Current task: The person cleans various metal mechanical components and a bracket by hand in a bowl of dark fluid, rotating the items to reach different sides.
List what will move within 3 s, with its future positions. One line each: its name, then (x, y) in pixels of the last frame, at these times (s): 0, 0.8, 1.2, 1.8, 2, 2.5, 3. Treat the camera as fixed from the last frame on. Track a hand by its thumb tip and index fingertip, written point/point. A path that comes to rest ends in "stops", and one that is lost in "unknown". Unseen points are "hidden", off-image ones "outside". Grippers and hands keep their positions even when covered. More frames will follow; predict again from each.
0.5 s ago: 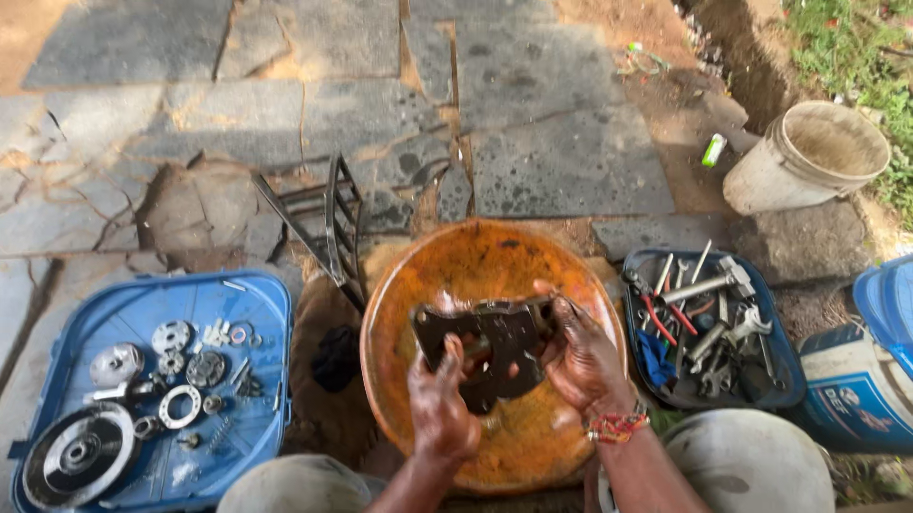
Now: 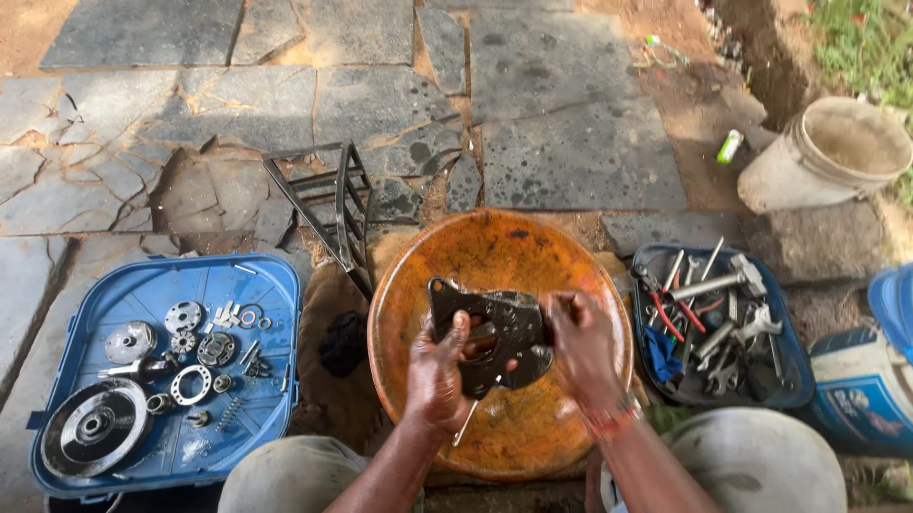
left hand: (463, 314)/(469, 315) (453, 299)/(459, 297) (448, 303)/(461, 298) (446, 295)/(475, 302) (463, 306)/(469, 300) (448, 306)/(466, 307) (482, 305)/(482, 302)

